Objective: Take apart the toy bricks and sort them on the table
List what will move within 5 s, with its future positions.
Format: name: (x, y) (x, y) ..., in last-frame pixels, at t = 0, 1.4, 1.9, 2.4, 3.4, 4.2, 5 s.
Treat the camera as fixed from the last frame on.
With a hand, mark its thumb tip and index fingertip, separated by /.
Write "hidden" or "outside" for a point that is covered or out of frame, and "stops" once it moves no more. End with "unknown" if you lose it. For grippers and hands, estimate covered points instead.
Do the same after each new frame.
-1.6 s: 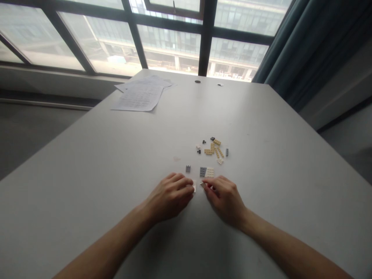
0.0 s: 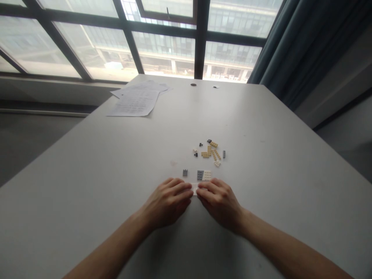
narrow tan brick plate: (207, 157) (207, 156) (206, 156) (206, 157) (211, 183) (209, 190) (206, 189)
left hand: (189, 198)/(195, 196) (203, 157)/(206, 156) (205, 155)/(204, 157) (206, 157)/(204, 157) (206, 185)/(208, 184) (204, 187)/(206, 190) (196, 185)/(202, 184)
right hand: (200, 195)/(196, 196) (221, 170)/(218, 169) (220, 170)/(218, 170) (220, 170)/(217, 170) (214, 184)/(212, 186) (211, 195)/(210, 192) (207, 192)/(206, 189)

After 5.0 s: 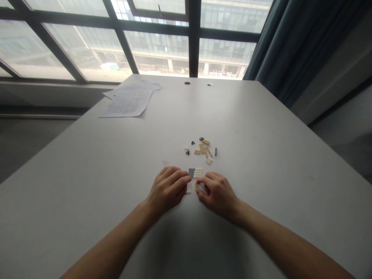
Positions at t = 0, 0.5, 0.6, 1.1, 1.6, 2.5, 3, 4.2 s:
tan brick plate: (198, 152) (198, 152) (198, 152) (198, 152) (196, 152) (201, 183) stops
left hand: (186, 183)/(191, 182) (190, 191)/(198, 188) (194, 196)/(200, 191) (196, 196)/(199, 195) (191, 186)/(194, 184) (195, 192)/(199, 189) stops
right hand: (198, 190)/(197, 186) (201, 186)/(199, 182) (204, 180)/(202, 177) (209, 157)/(208, 152) (197, 150)/(197, 151) (203, 183)/(201, 182) (203, 188)/(201, 183) (203, 189)/(200, 184)

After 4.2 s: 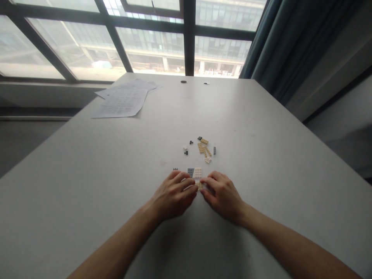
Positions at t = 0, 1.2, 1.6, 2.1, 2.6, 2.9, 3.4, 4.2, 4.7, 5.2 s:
small dark gray brick: (186, 153) (185, 152) (202, 161) (211, 175) (212, 176) (212, 175) (209, 174) (211, 173) (209, 171) (207, 171)
left hand: (195, 192)/(200, 190) (188, 152)/(184, 152) (201, 164)/(201, 161) (206, 181)/(211, 182) (209, 180)/(209, 175) (209, 178)/(207, 175) (197, 166)/(196, 167) (173, 154)/(172, 155) (173, 151)/(172, 151) (192, 141)/(193, 142)
right hand: (202, 189)/(200, 184) (208, 180)/(206, 182) (212, 174)/(209, 169) (213, 179)/(210, 177) (216, 178)/(214, 179) (216, 176)/(213, 175) (213, 175)/(210, 176) (213, 175)/(211, 174) (210, 172)/(209, 172) (210, 172)/(209, 172)

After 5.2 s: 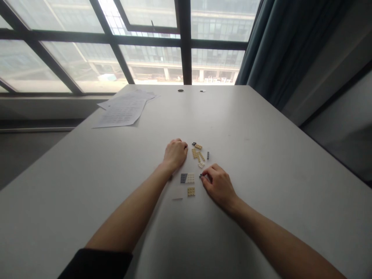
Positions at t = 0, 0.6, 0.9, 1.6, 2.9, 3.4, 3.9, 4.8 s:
small dark gray brick: (187, 147) (201, 164) (201, 173) (202, 177) stops
left hand: (187, 147)/(188, 148) (199, 161)/(202, 161) (202, 173)/(200, 172) (201, 174)/(201, 172) (198, 181)/(199, 179) (196, 181)/(201, 179) (194, 179)/(200, 176) (195, 183)/(201, 180)
right hand: (204, 177)/(203, 177) (207, 174)/(206, 169) (206, 176)/(203, 176) (206, 180)/(202, 179) (208, 182)/(204, 180) (203, 182)/(201, 185) (208, 181)/(204, 180) (205, 180)/(202, 178)

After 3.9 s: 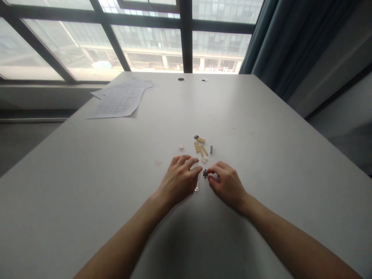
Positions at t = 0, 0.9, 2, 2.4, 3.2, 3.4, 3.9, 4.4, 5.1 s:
small pinkish white brick: (181, 147) (181, 147) (181, 147) (180, 147) (206, 168) (209, 171) stops
left hand: (197, 174)/(203, 171) (198, 178)/(204, 175) (196, 169)/(197, 169) (182, 150)/(181, 144) (205, 169)/(204, 167) (207, 171)/(207, 171) (208, 171)/(206, 173) (208, 172)/(208, 170) (200, 166)/(202, 167)
right hand: (211, 176)/(206, 174) (208, 174)/(205, 173) (208, 172)/(205, 167) (210, 169)/(207, 166) (210, 176)/(209, 173) (212, 174)/(211, 173) (211, 171)/(209, 174) (211, 169)/(209, 171) (211, 169)/(211, 170)

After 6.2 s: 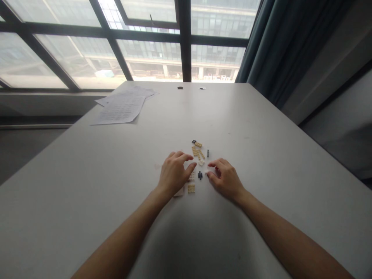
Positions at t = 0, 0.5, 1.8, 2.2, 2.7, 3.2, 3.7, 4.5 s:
small cream brick: (201, 164) (202, 163) (202, 174) (203, 177) (210, 181) (209, 179) (208, 179) (207, 182)
left hand: (195, 162)/(193, 160) (201, 163)/(199, 163) (197, 176)/(199, 176) (198, 180)/(202, 182) (196, 179)/(200, 180) stops
right hand: (210, 172)/(209, 168) (212, 169)/(211, 167) (205, 175)/(204, 174) (206, 176)/(208, 174) (215, 180)/(210, 181) (212, 180)/(211, 180) (212, 180)/(209, 180) (211, 183)/(209, 187)

